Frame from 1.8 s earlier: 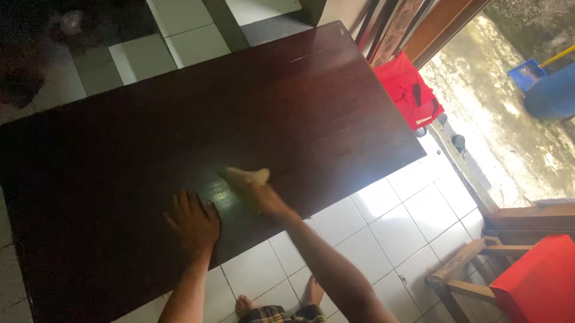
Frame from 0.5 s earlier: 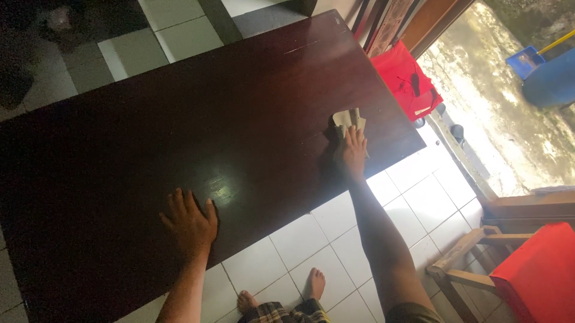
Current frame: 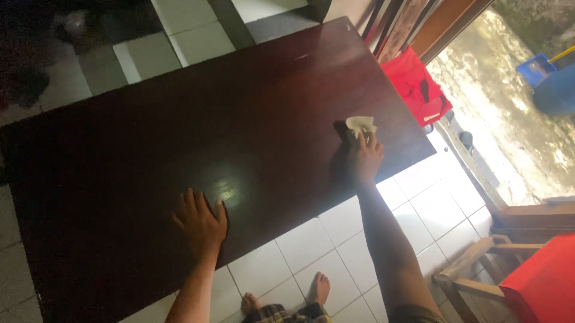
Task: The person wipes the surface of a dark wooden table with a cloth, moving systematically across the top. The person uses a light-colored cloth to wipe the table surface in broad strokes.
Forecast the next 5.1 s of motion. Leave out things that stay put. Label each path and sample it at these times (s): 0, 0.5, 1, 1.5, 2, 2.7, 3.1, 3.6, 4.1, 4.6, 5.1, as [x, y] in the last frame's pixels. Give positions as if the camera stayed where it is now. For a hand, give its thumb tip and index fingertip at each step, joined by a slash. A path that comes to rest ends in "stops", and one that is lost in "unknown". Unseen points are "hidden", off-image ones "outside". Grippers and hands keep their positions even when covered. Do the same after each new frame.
beige cleaning cloth: [360, 129] [322, 157] [286, 171] [309, 158] [268, 158] [297, 52] [306, 63] [305, 68] [288, 115] [282, 120] [281, 114]
left hand: [219, 201]/[200, 192] [219, 201]/[199, 193] [216, 201]/[197, 193] [217, 200]/[198, 192] [251, 147]/[237, 129] [281, 16]/[284, 19] [307, 50]/[301, 56] [278, 75]/[272, 75] [285, 151]/[284, 153] [250, 126]/[232, 120] [223, 160]/[206, 153]
right hand: [361, 146]/[357, 133] [316, 173]/[318, 162] [300, 187]/[301, 182] [311, 177]/[308, 167] [289, 146]/[288, 147] [318, 42]/[315, 32] [306, 69]/[302, 57] [339, 26]/[327, 18] [334, 128]/[326, 128] [295, 126]/[293, 101] [283, 127]/[280, 131]

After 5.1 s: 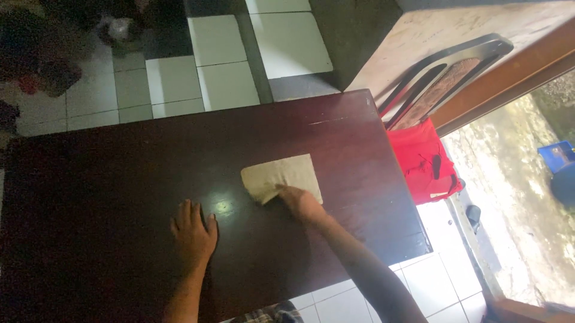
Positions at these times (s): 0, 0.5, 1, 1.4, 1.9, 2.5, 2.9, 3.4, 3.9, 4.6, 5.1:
beige cleaning cloth: [281, 179] [370, 168] [348, 161] [289, 167] [281, 170] [359, 150] [310, 149] [250, 154] [363, 120] [290, 132] [272, 123]
right hand: [279, 194]/[277, 194] [376, 164]/[379, 154] [322, 160]/[331, 167] [262, 176]/[271, 167] [304, 157]/[299, 153] [326, 146]/[332, 156] [274, 158]/[280, 166] [270, 149]/[266, 147] [346, 116]/[344, 131] [256, 145]/[265, 137] [299, 107]/[295, 105]

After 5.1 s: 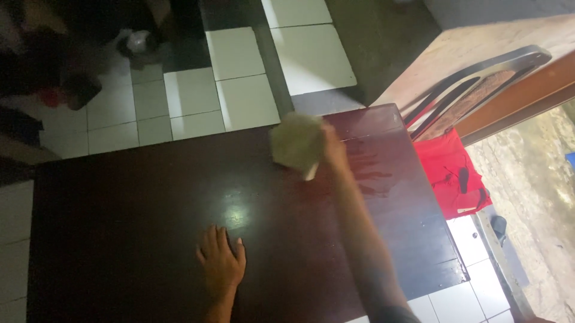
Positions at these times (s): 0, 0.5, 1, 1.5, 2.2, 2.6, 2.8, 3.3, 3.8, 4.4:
beige cleaning cloth: [297, 144] [355, 126] [302, 132] [290, 145] [329, 137] [283, 176] [301, 183] [389, 188] [333, 203] [407, 223]
right hand: [326, 128]/[321, 125] [321, 126]/[328, 131] [268, 154]/[270, 141] [322, 121]/[316, 126] [301, 152]/[308, 143] [279, 188]/[273, 199] [335, 183]/[332, 180] [356, 190]/[360, 194] [298, 217]/[302, 206] [420, 218]/[422, 214]

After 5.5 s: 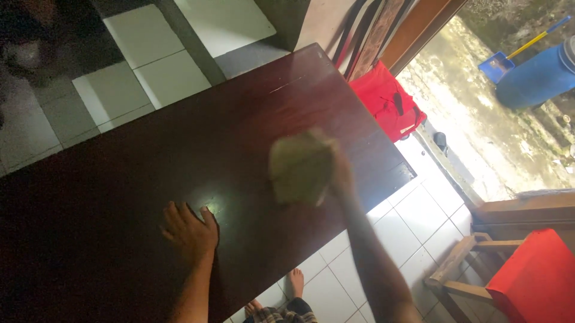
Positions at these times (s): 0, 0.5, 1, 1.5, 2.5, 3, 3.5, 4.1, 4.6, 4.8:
beige cleaning cloth: [301, 168] [323, 136] [272, 180] [370, 136] [323, 197] [354, 160] [304, 200] [401, 162] [350, 196] [333, 210]
left hand: [203, 208]/[181, 203] [204, 207]/[183, 204] [203, 209]/[181, 203] [205, 204]/[184, 200] [203, 205]/[182, 202] [228, 252]/[206, 240] [231, 249]/[207, 243] stops
right hand: [333, 148]/[327, 145] [295, 149]/[296, 140] [281, 197]/[276, 192] [365, 143]/[365, 140] [325, 189]/[319, 188] [331, 180]/[329, 170] [286, 233]/[280, 219] [402, 174]/[397, 165] [330, 217]/[330, 206] [313, 236]/[312, 220]

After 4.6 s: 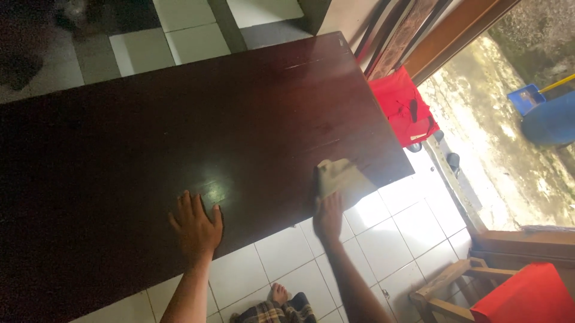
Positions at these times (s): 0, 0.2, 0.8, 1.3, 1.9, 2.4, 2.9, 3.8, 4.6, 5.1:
beige cleaning cloth: [342, 182] [323, 191] [290, 190] [334, 147] [329, 146] [282, 184] [379, 160] [315, 169] [270, 166] [364, 124]
right hand: [319, 198]/[321, 189] [298, 213]/[300, 198] [324, 178]/[319, 173] [355, 146]/[360, 150] [328, 171]/[318, 147] [279, 210]/[273, 192] [366, 171]/[381, 159] [329, 188]/[331, 180] [256, 188]/[258, 174] [360, 124]/[357, 127]

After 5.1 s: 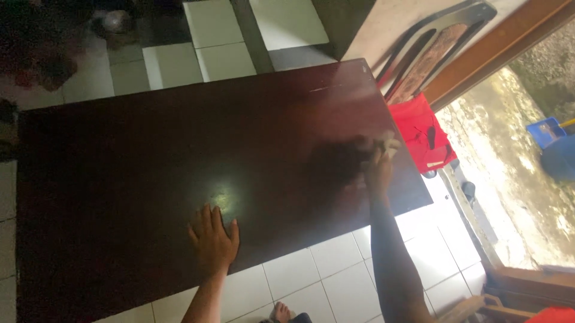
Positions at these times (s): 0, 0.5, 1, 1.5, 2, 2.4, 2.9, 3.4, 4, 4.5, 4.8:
beige cleaning cloth: [382, 150] [319, 150] [274, 155] [332, 123] [234, 125] [281, 116] [287, 112] [236, 105] [284, 102] [229, 106] [335, 86]
left hand: [234, 221]/[217, 207] [234, 220]/[216, 208] [233, 222]/[215, 208] [235, 221]/[215, 207] [234, 224]/[213, 210] [232, 226]/[216, 212] [174, 169]/[157, 157] [179, 169]/[158, 156] stops
right hand: [379, 150]/[374, 152] [296, 159]/[307, 148] [289, 139]/[285, 149] [311, 128]/[321, 121] [217, 147]/[221, 130] [293, 116]/[306, 96] [262, 122]/[274, 111] [254, 86]/[260, 110] [262, 112]/[273, 102] [248, 94]/[248, 105] [318, 103]/[335, 82]

